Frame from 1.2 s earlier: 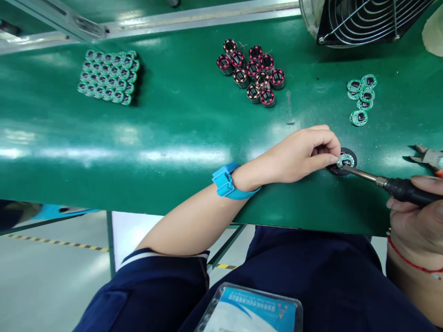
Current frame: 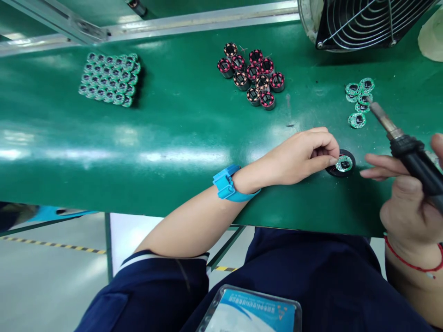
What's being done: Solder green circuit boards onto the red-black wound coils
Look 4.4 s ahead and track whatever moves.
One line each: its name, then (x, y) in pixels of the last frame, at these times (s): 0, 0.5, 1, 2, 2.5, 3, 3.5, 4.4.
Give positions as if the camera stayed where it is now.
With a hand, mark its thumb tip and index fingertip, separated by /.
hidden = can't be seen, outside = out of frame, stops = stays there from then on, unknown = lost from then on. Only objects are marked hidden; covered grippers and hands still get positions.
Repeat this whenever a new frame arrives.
black-handled soldering iron: hidden (372, 171) (375, 171) (390, 180) (400, 185) (382, 181) (368, 177) (363, 168)
left hand: (332, 159)/(334, 164) (328, 163)/(332, 168) (337, 163)/(338, 166) (327, 159)/(330, 166) (326, 158)/(329, 166) (326, 158)/(330, 165) (333, 160)/(324, 165) (328, 170)/(330, 165)

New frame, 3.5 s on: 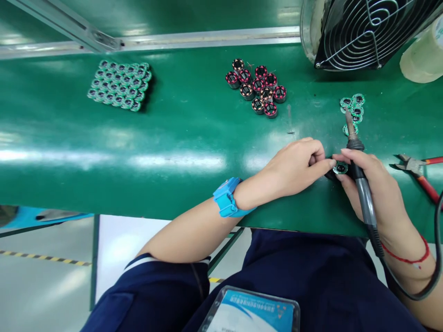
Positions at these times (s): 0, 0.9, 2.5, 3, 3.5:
black-handled soldering iron: (361, 180) (356, 172) hidden hidden hidden
left hand: (330, 165)/(322, 169) (325, 174)/(327, 169) (321, 165)/(326, 172) stops

